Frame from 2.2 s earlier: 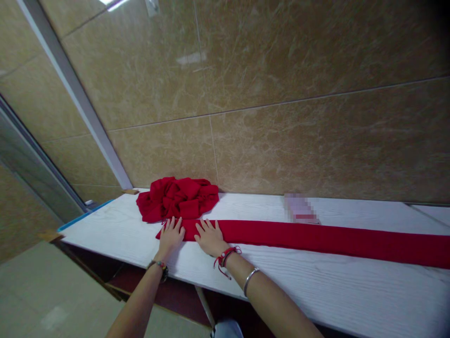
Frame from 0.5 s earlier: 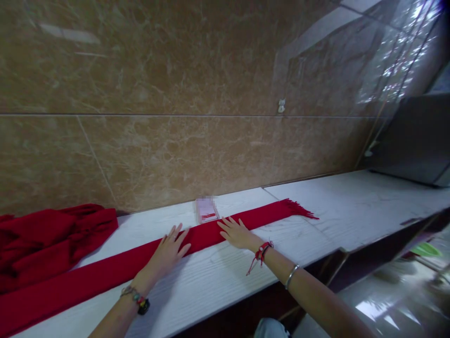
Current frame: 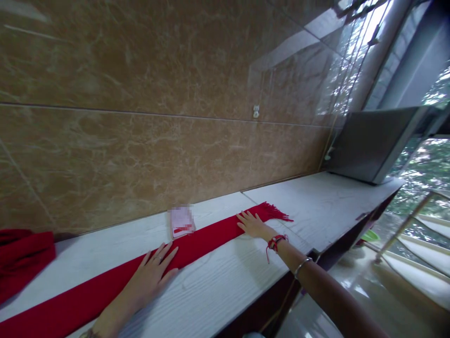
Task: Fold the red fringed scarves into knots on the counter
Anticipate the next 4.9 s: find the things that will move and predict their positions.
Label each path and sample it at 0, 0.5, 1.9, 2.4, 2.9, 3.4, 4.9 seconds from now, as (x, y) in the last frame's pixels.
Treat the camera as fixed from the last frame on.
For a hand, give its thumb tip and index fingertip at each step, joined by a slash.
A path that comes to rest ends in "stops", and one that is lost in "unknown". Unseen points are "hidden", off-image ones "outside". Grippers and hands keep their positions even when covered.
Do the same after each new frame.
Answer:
left hand: (179, 269)/(182, 248) (224, 245)/(222, 229) (164, 267)/(168, 269) (163, 267)/(165, 270) (165, 276)/(167, 277) (173, 288)/(185, 268) (215, 249)/(215, 243)
right hand: (237, 226)/(234, 216) (253, 213)/(253, 209) (203, 252)/(195, 252) (202, 251)/(201, 254) (205, 255)/(203, 258) (198, 265)/(188, 260) (242, 234)/(237, 232)

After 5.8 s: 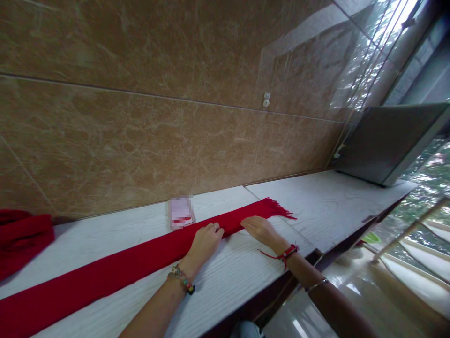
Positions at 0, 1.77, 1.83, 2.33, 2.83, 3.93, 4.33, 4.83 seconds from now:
left hand: (219, 236)/(220, 237) (248, 221)/(247, 217) (250, 220)/(249, 216) (250, 222)/(252, 221) (246, 221)/(249, 220) (244, 219)/(248, 217) (248, 223)/(251, 224) (250, 227)/(252, 222)

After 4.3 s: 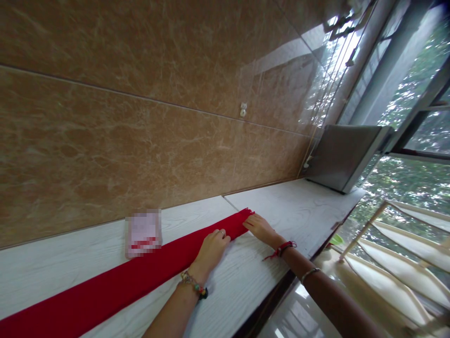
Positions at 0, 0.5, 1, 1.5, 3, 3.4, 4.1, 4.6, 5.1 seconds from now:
long folded red fringed scarf: (139, 274) (140, 274) (138, 275) (138, 275) (138, 275) (138, 275) (120, 289) (115, 292) (111, 295)
left hand: (224, 242)/(227, 243) (227, 247)/(229, 240) (223, 247)/(219, 235) (214, 247)/(202, 234) (198, 270)/(196, 252) (117, 335)/(128, 297) outside outside outside
right hand: (243, 225)/(241, 223) (249, 225)/(243, 223) (242, 231)/(239, 220) (227, 230)/(220, 221) (228, 231)/(226, 223) (182, 270)/(174, 253) (103, 323)/(98, 315) (97, 327)/(93, 323) (94, 325)/(100, 327)

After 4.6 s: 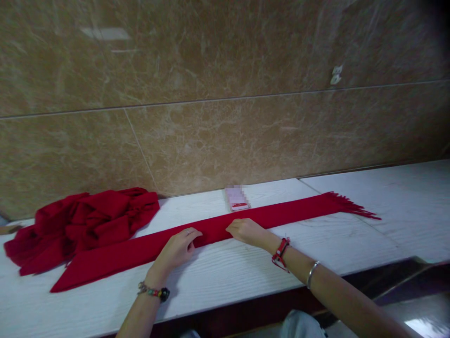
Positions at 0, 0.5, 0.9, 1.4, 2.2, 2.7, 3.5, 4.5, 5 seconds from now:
left hand: (189, 244)/(202, 235) (191, 239)/(197, 237) (195, 244)/(199, 243) (194, 241)/(195, 227) (187, 240)/(190, 228) (187, 241)/(190, 228) (180, 239)/(179, 228) (253, 223)/(250, 211) (252, 227)/(247, 215)
right hand: (231, 234)/(228, 233) (232, 232)/(233, 235) (234, 234)/(233, 237) (226, 248)/(216, 233) (199, 247)/(197, 230) (247, 227)/(246, 212) (290, 212)/(283, 209) (312, 203)/(307, 196) (292, 213)/(285, 204)

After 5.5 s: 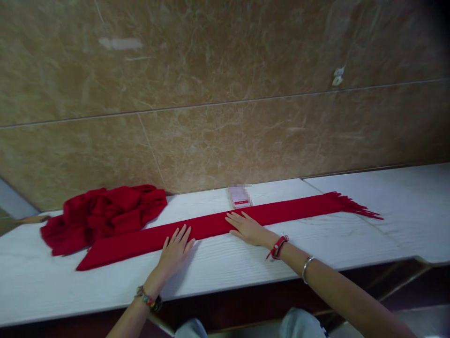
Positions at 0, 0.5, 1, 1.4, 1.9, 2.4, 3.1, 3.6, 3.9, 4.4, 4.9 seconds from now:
left hand: (192, 241)/(191, 229) (190, 231)/(182, 222) (157, 239)/(152, 231) (122, 247)/(109, 244) (173, 245)/(176, 236) (143, 249)/(150, 243) (116, 263)/(126, 257) (110, 266)/(122, 254) (143, 253)/(150, 239) (116, 255)/(114, 245) (137, 242)/(136, 233)
right hand: (230, 232)/(225, 219) (231, 232)/(226, 221) (232, 233)/(226, 222) (232, 234)/(226, 222) (202, 240)/(196, 235) (171, 246)/(171, 245) (164, 250)/(163, 252) (164, 251)/(153, 249) (157, 257)/(152, 246) (146, 253)/(145, 238) (143, 248)/(145, 232)

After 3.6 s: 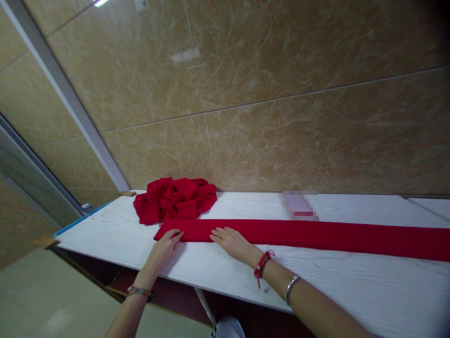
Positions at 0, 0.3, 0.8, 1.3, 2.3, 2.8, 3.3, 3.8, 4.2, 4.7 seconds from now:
left hand: (177, 241)/(184, 234) (201, 238)/(207, 227) (180, 233)/(178, 224) (196, 227)/(194, 218) (173, 231)/(172, 222) (174, 231)/(173, 221) (243, 219)/(241, 210) (251, 223)/(250, 213) (324, 228)/(322, 215) (354, 236)/(349, 222)
right hand: (220, 242)/(210, 237) (215, 246)/(209, 234) (206, 239)/(203, 226) (203, 234)/(203, 220) (181, 235)/(184, 221) (246, 237)/(243, 224) (257, 231)/(256, 217) (362, 233)/(355, 220) (341, 226)/(335, 212) (439, 225)/(429, 214)

